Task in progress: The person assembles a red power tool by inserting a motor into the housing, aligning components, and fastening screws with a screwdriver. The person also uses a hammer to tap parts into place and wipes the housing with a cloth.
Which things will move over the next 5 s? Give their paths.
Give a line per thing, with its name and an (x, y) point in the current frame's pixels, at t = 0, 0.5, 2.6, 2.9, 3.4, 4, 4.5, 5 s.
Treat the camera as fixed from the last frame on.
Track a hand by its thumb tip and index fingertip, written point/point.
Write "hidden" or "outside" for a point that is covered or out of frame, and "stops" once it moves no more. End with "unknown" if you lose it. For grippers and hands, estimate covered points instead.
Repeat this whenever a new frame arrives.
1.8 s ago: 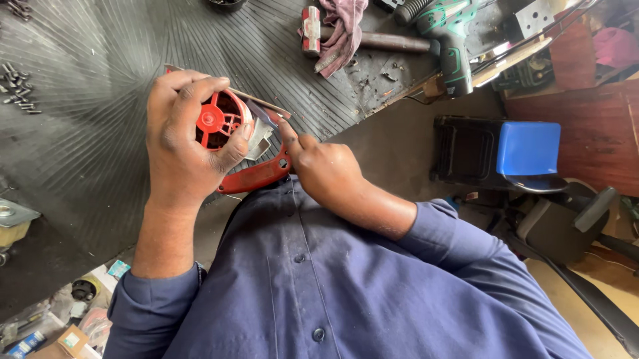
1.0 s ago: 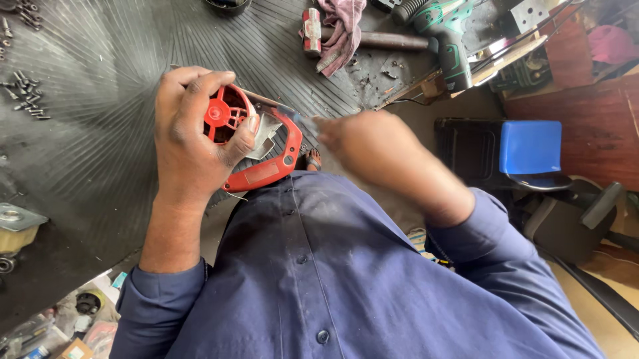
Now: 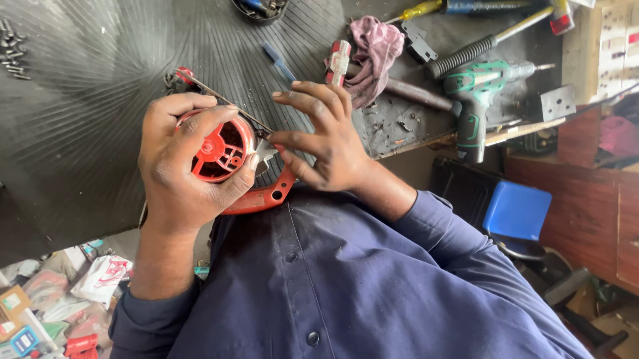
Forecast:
green-handled screwdriver: hidden hidden outside (393, 61) (307, 148) (369, 159) (316, 198) (309, 201)
left hand: (257, 155)/(227, 113) (255, 154)/(227, 107) (257, 154)/(230, 115) (260, 150)/(228, 103) (280, 171)/(279, 153) (197, 212)/(196, 202) (261, 218)/(239, 212) (282, 223)/(268, 206)
right hand: (287, 155)/(276, 139) (305, 124)/(310, 109) outside (449, 17)/outside (322, 151)/(317, 130) (359, 181)/(360, 158) (321, 206)/(307, 184) (316, 215)/(307, 202)

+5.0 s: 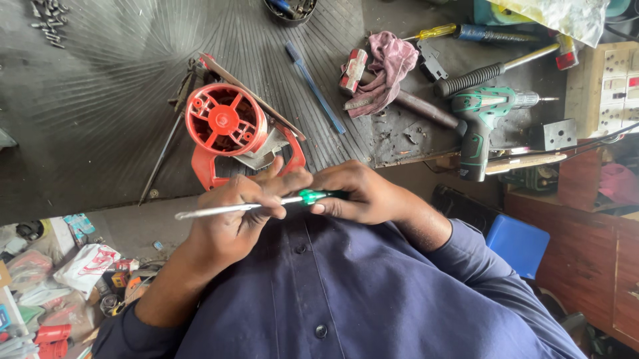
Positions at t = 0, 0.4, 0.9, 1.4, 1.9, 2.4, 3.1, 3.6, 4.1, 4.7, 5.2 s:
red power tool housing with metal base plate: (232, 128) (232, 128) (232, 128) (232, 128) (232, 128) (249, 129) (257, 133) (248, 134) (253, 142) (258, 152) (258, 152)
green-handled screwdriver: (310, 196) (314, 183) (309, 188) (308, 189) (376, 78) (297, 91) (291, 95) (275, 100) (259, 104) (260, 103) (273, 103)
red-headed hammer: (389, 93) (389, 93) (389, 93) (389, 93) (389, 93) (389, 93) (389, 93) (389, 93) (389, 93) (369, 81) (512, 5)
pink cloth: (386, 68) (386, 68) (386, 68) (386, 68) (386, 68) (386, 68) (386, 68) (386, 68) (386, 68) (403, 45) outside
left hand: (281, 211)/(269, 194) (247, 209)/(243, 191) (270, 195)/(266, 183) (285, 193)/(281, 184) (282, 145)/(283, 122) (271, 110)/(252, 94) (241, 94)/(247, 91) (271, 133)/(257, 102) (294, 119)/(266, 94) (290, 123)/(272, 103) (300, 113)/(281, 108)
right hand: (314, 213)/(308, 199) (318, 197)/(307, 173) (318, 195)/(301, 169) (318, 195)/(299, 168) (417, 72)/(373, 80) (315, 68)/(297, 94) (308, 80)/(289, 104) (261, 109)/(235, 80) (332, 54)/(327, 21) (361, 89)/(367, 63) (539, 0)/outside

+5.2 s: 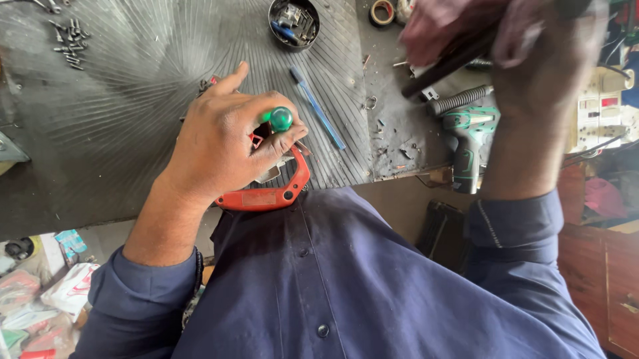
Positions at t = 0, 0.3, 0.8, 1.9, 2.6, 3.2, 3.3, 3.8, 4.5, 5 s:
red power tool housing with metal base plate: (264, 165) (264, 165) (264, 165) (264, 165) (264, 165) (271, 188) (273, 192) (258, 158) (259, 176) (265, 180)
green-handled screwdriver: (280, 120) (280, 117) (278, 114) (280, 118) (275, 114) (279, 130) (286, 135) hidden hidden (283, 164)
red-headed hammer: (494, 35) (525, 1) (373, 92) (377, 55) (363, 77) (383, 95) stops
pink cloth: (459, 25) (448, 48) (421, 56) stops
left hand: (305, 129)/(287, 124) (305, 129)/(288, 123) (303, 127)/(282, 112) (304, 127)/(283, 113) (300, 127)/(281, 121) (299, 134)/(297, 114) (301, 141)/(302, 115) (291, 174)/(266, 113) (287, 193)/(268, 137) (285, 216)/(267, 163)
right hand: (517, 30)/(517, 11) outside (386, 122)/(389, 75) (348, 114)/(349, 71) (387, 103)/(368, 64) (284, 115)/(259, 59) (278, 113)/(255, 59) (310, 142)/(294, 158) (311, 185)/(294, 197) (293, 220)/(290, 234)

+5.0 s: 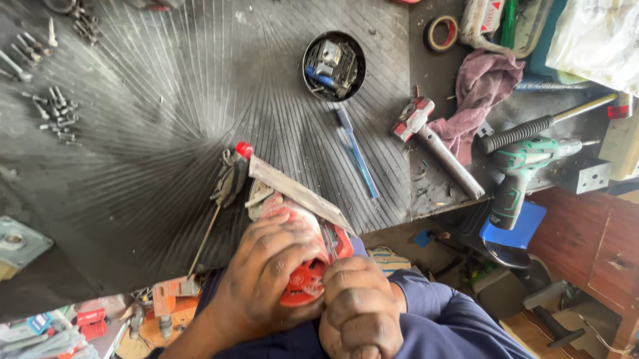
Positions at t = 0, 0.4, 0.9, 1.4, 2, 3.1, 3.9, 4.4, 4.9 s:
red power tool housing with metal base plate: (305, 244) (305, 239) (305, 239) (306, 230) (297, 242) (285, 236) (285, 236) (285, 236) (282, 228)
green-handled screwdriver: (329, 249) (330, 247) (334, 254) (332, 247) (395, 279) (445, 214) (444, 121) (460, 128) (460, 128)
left hand: (329, 284)/(312, 247) (330, 295)/(311, 257) (333, 300)/(315, 261) (337, 300)/(320, 255) (324, 256)/(305, 213) (344, 239)/(332, 241) (290, 249)/(295, 245) (274, 248)/(262, 248) (262, 246)/(223, 198)
right hand: (357, 347)/(345, 330) (339, 344)/(348, 342) (348, 348)/(363, 347) (360, 351)/(367, 346) (415, 257)/(366, 235) (479, 155)/(436, 187) (430, 105)/(444, 79) (399, 116)/(407, 107) (345, 141)/(350, 120)

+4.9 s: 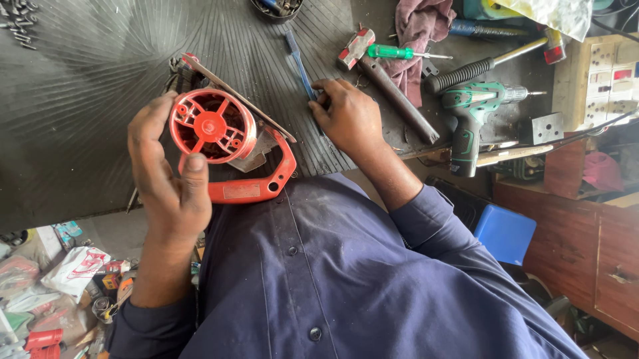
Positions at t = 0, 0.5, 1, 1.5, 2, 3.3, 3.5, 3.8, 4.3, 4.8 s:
red power tool housing with metal base plate: (220, 132) (235, 123) (264, 112) (261, 121) (248, 131) (248, 131) (248, 131) (248, 131) (271, 126) (296, 131)
long screwdriver with wrapped handle and red cap: (174, 82) (174, 82) (174, 82) (144, 118) (98, 82) (155, 105) (158, 104) (71, 115) (65, 110) (223, 116)
left hand: (200, 155)/(165, 106) (242, 158)/(214, 106) (187, 146)/(161, 123) (158, 142)/(147, 124) (132, 121)/(107, 77) (229, 105)/(225, 78) (229, 107)/(225, 72) (235, 134)/(218, 63) (249, 132)/(251, 86) (265, 152)/(270, 103)
right hand: (310, 108)/(315, 88) (242, 188)/(260, 79) (250, 133)/(292, 53) (285, 173)/(287, 74) (333, 159)/(366, 88) (79, 60)/(133, 83) (91, 63)/(143, 89) (87, 49)/(144, 71) (74, 104)/(166, 108) (290, 108)/(276, 144)

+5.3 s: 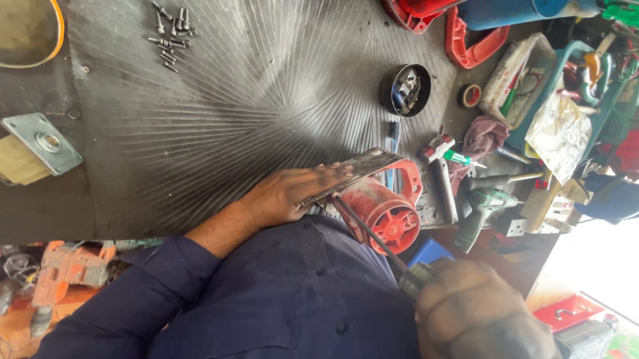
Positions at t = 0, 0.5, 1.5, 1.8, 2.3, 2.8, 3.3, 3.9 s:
long screwdriver with wrapped handle and red cap: (419, 282) (419, 284) (426, 279) (433, 274) (436, 272) (430, 253) (412, 250) hidden
left hand: (323, 204)/(348, 172) (311, 207)/(348, 177) (316, 202)/(351, 175) (317, 197)/(352, 173) (317, 193)/(354, 168) (330, 204)/(350, 180) (331, 195)/(327, 183) (445, 352)/(477, 356)
right hand: (430, 336)/(460, 350) outside/(495, 337) (513, 344)/(505, 323) (528, 338)/(520, 316) (539, 334)/(532, 313) (572, 325)/(525, 310) (541, 310)/(470, 277) (335, 231)/(354, 190)

